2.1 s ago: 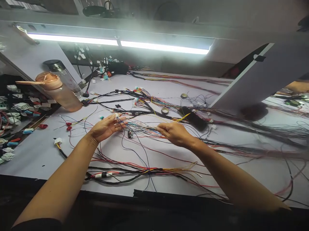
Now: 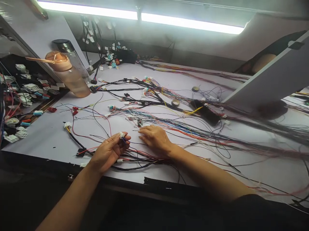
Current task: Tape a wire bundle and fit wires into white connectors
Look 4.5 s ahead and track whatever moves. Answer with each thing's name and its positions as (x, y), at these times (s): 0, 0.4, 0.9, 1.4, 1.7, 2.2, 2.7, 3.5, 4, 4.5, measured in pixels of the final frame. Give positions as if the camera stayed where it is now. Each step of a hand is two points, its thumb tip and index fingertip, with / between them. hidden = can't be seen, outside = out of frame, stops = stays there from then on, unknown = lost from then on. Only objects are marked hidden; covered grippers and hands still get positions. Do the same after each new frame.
white connector with blue wires: (122, 136) (119, 133) (118, 134) (115, 135) (116, 134) (119, 136) (119, 135) (114, 133) (113, 132) (111, 132)
thin white wires: (139, 131) (139, 131) (139, 131) (139, 131) (156, 136) (151, 135) (158, 141) (141, 138) (133, 123) (121, 130)
left hand: (121, 136)/(125, 134) (116, 133)/(121, 131) (116, 134)/(121, 131) (114, 135)/(119, 132) (115, 135)/(120, 132) (118, 134)/(123, 134) (117, 134)/(124, 134) (113, 132)/(117, 129) (113, 133)/(118, 128) (110, 131)/(115, 127)
right hand: (140, 138)/(138, 135) (139, 137)/(139, 137) (139, 138)/(138, 137) (149, 116)/(148, 116) (161, 134)/(160, 135) (151, 133)/(151, 131) (167, 116)/(168, 117) (143, 144)/(146, 148) (120, 136)/(117, 131) (121, 130)/(124, 131)

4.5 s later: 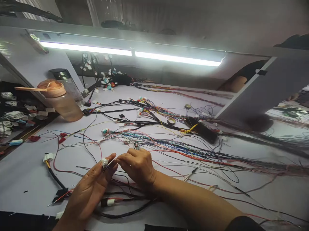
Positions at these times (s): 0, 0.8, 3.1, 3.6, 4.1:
thin white wires: (116, 160) (115, 159) hidden hidden (146, 176)

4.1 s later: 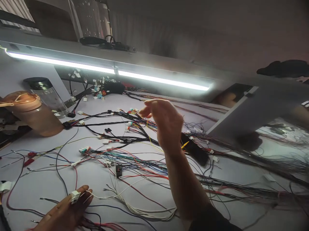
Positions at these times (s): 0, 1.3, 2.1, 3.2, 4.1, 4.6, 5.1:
white connector with blue wires: (75, 196) (77, 197) (78, 198) (76, 199) (108, 151) hidden hidden
thin white wires: (128, 206) (130, 207) (129, 207) (131, 209) (129, 198) hidden hidden
left hand: (71, 200)/(78, 184) (73, 198)/(81, 191) (74, 197)/(83, 190) (75, 197)/(82, 191) (109, 151)/(111, 148) unknown
right hand: (153, 109)/(142, 106) (127, 141)/(128, 139) (129, 134)/(131, 140) (115, 144)/(115, 144) (115, 146)/(115, 148) (118, 146)/(118, 147) (118, 144)/(118, 146)

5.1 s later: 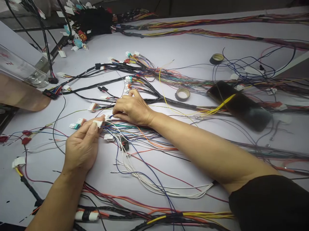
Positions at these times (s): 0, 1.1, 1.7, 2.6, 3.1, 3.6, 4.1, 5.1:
white connector with blue wires: hidden (92, 124) (90, 124) (19, 215) (95, 230) (94, 221) (93, 224) (96, 221)
thin white wires: hidden (137, 178) (137, 180) (117, 223) (119, 194) (122, 186) (122, 187) (116, 200)
right hand: (114, 113)/(116, 115) (113, 114)/(113, 117) (113, 114)/(113, 117) (131, 177)/(131, 172) (118, 219)/(111, 214) (120, 209)/(119, 212) (120, 208)/(119, 213) outside

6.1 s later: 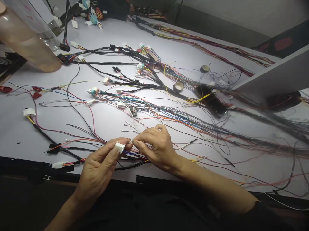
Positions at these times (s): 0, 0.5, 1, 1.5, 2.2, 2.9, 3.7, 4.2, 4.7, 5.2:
right hand: (134, 141)/(134, 144) (134, 144)/(134, 147) (135, 142)/(138, 149) (134, 144)/(136, 153) (133, 148)/(132, 147) (134, 148)/(135, 150) (131, 145)/(130, 146) (132, 147)/(133, 149) stops

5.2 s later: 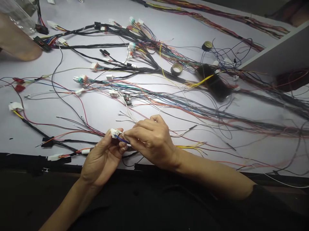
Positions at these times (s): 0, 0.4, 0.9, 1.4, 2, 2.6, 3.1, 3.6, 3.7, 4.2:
left hand: (114, 133)/(118, 131) (112, 131)/(115, 131) (115, 132)/(117, 133) (118, 134)/(119, 138) (117, 133)/(120, 136) (114, 131)/(118, 133) (115, 130)/(117, 133) (119, 134)/(120, 138) stops
right hand: (125, 135)/(128, 138) (125, 133)/(128, 139) (127, 135)/(131, 139) (127, 138)/(137, 145) (127, 135)/(129, 137) (128, 140)/(128, 140) (129, 137)/(130, 139) (128, 136)/(132, 140) (128, 136)/(131, 139) (130, 138)/(131, 142)

